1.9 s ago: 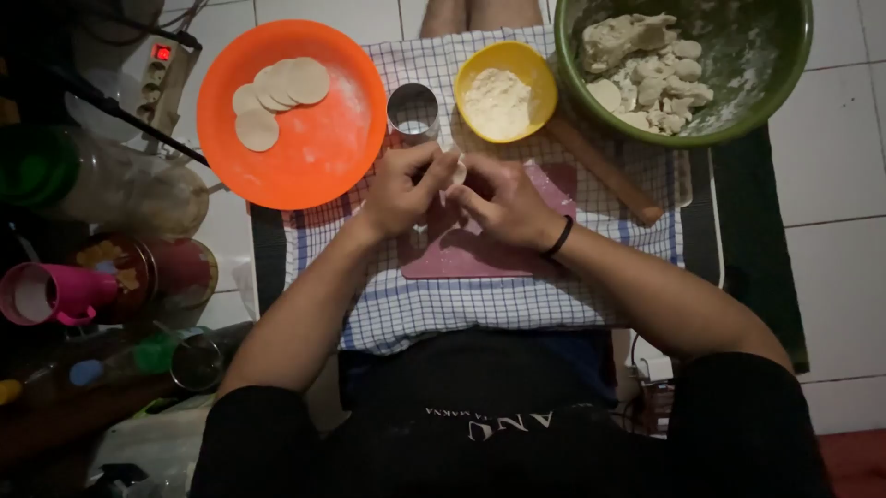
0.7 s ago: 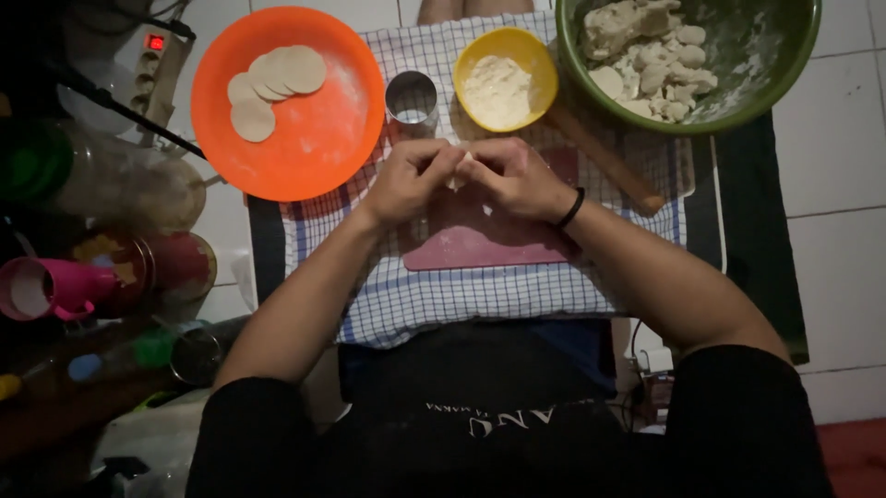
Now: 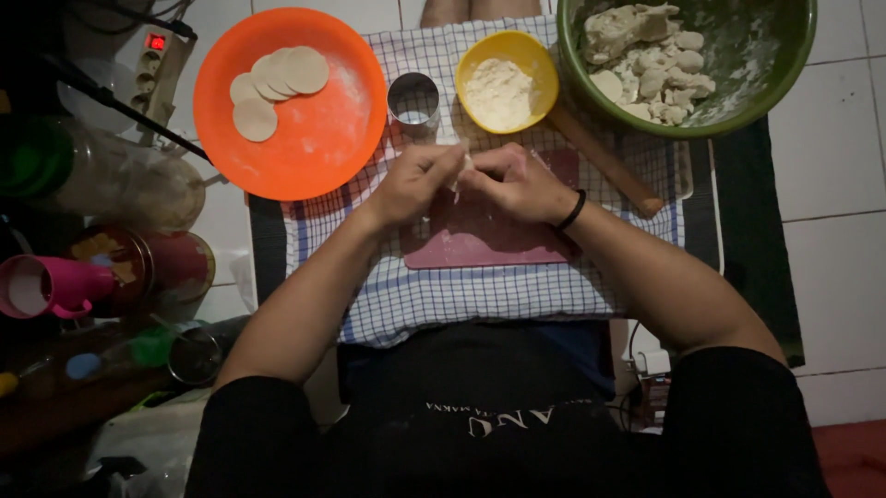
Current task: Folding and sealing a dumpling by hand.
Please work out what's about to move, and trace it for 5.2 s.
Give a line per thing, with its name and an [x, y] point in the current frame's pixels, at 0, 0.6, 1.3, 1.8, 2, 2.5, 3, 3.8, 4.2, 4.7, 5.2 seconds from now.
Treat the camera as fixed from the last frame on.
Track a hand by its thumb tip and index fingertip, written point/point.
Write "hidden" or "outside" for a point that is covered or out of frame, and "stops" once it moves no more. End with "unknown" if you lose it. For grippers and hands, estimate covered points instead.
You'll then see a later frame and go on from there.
left hand: [464, 150]/[456, 194] [434, 132]/[456, 180] [457, 145]/[440, 196] [460, 149]/[452, 192] [449, 144]/[446, 188] [465, 149]/[455, 189] [451, 147]/[444, 191] [451, 145]/[438, 196] [459, 151]/[439, 198] [459, 152]/[435, 198] [469, 154]/[445, 201]

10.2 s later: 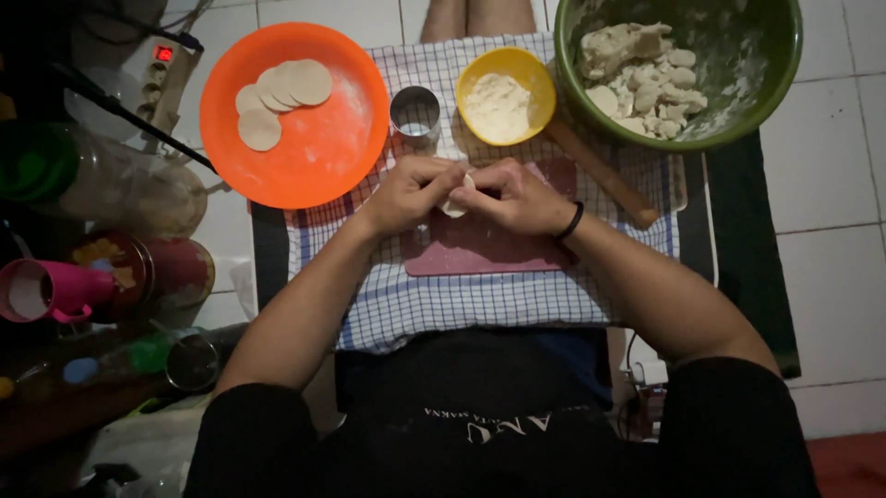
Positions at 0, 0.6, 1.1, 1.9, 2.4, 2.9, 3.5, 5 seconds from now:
round white dumpling wrapper: [458, 195] [455, 182] [459, 179] [457, 190] [456, 170] [454, 182] stops
left hand: [467, 169]/[436, 208] [451, 160]/[433, 202] [453, 161]/[434, 203] [463, 166]/[443, 206] [451, 152]/[431, 199] [452, 153]/[438, 201] [459, 167]/[445, 207] [454, 157]/[437, 199]
right hand: [457, 195]/[477, 217] [461, 193]/[483, 215] [454, 193]/[466, 203] [455, 199]/[471, 212] [456, 181]/[465, 199] [452, 195]/[466, 209] [457, 195]/[469, 204] [449, 204]/[464, 215]

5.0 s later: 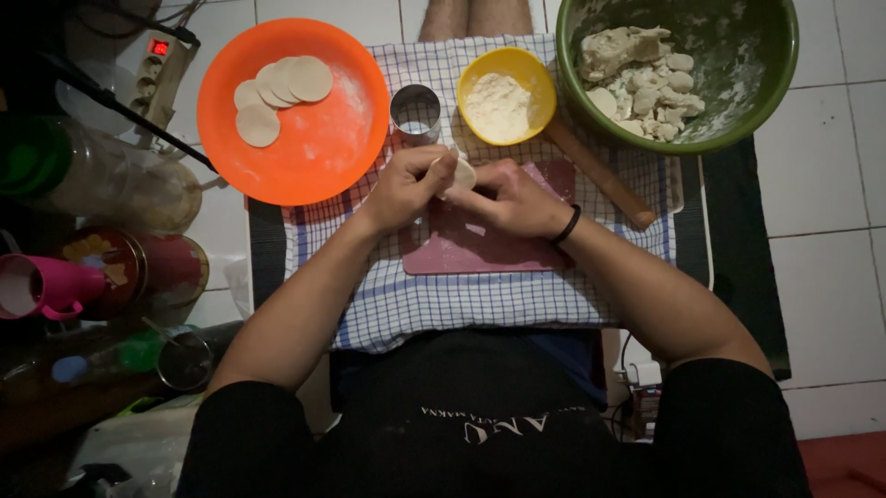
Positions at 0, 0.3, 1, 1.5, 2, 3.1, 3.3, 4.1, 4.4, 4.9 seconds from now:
right hand: [450, 202]/[464, 212] [459, 181]/[478, 207] [453, 193]/[468, 210] [453, 192]/[472, 209] [457, 190]/[474, 205] [455, 195]/[479, 213] [455, 200]/[475, 215] [451, 200]/[470, 213] [455, 184]/[475, 207] [452, 204]/[464, 209]

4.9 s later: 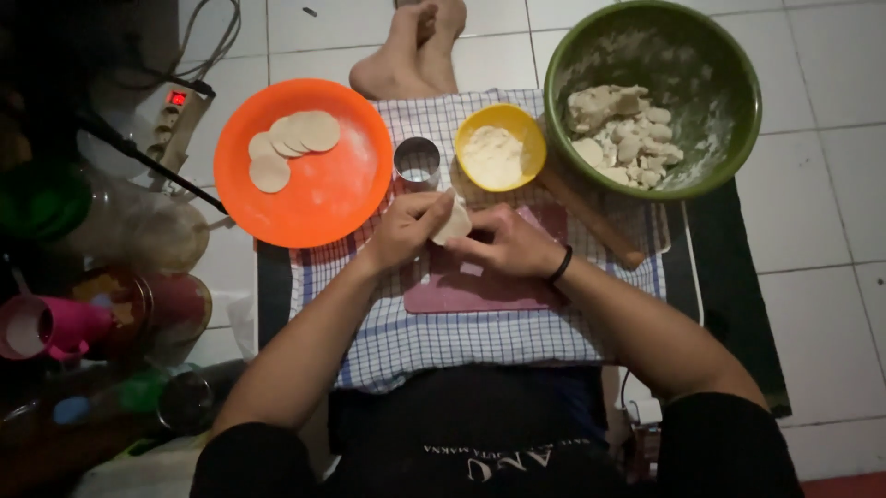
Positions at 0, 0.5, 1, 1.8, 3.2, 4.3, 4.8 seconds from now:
round white dumpling wrapper: [451, 221] [460, 229] [457, 222] [441, 218] [448, 243] [453, 237] [450, 225]
left hand: [452, 197]/[435, 240] [460, 214]/[440, 246] [456, 206]/[441, 244] [461, 224]/[438, 251] [458, 222]/[446, 248] [460, 212]/[457, 230] [459, 215]/[461, 218]
right hand: [447, 250]/[459, 254] [457, 245]/[471, 255] [449, 243]/[469, 259] [454, 235]/[470, 249] [447, 240]/[475, 259] stops

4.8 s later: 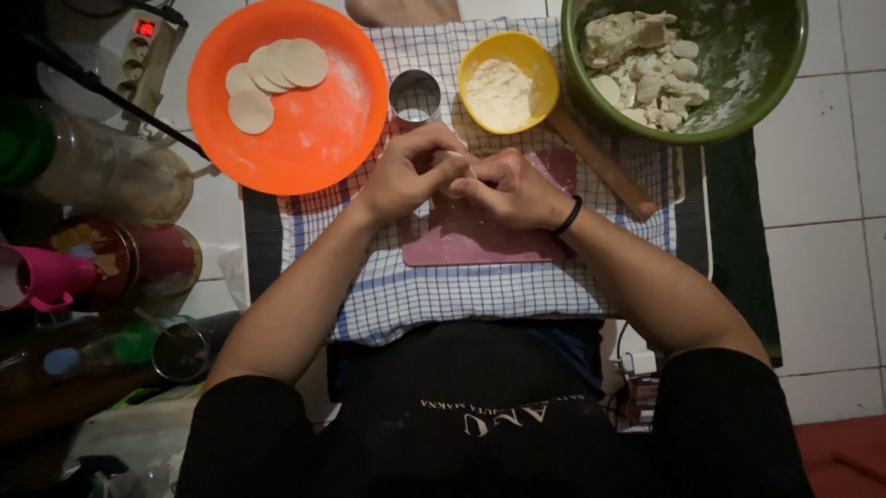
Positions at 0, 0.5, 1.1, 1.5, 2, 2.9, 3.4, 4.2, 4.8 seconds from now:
left hand: [464, 162]/[466, 165] [455, 159]/[454, 166] [453, 160]/[449, 168] [457, 150]/[455, 165] [461, 156]/[450, 186] [455, 155]/[440, 193] [471, 170]/[446, 197] [454, 155]/[433, 193] [457, 153]/[446, 191]
right hand: [453, 184]/[482, 209] [446, 187]/[467, 207] [438, 201]/[466, 209] [452, 184]/[470, 195] [457, 180]/[473, 201] [456, 194]/[466, 200] [456, 192]/[464, 195] [456, 188]/[474, 202] [456, 184]/[480, 206]

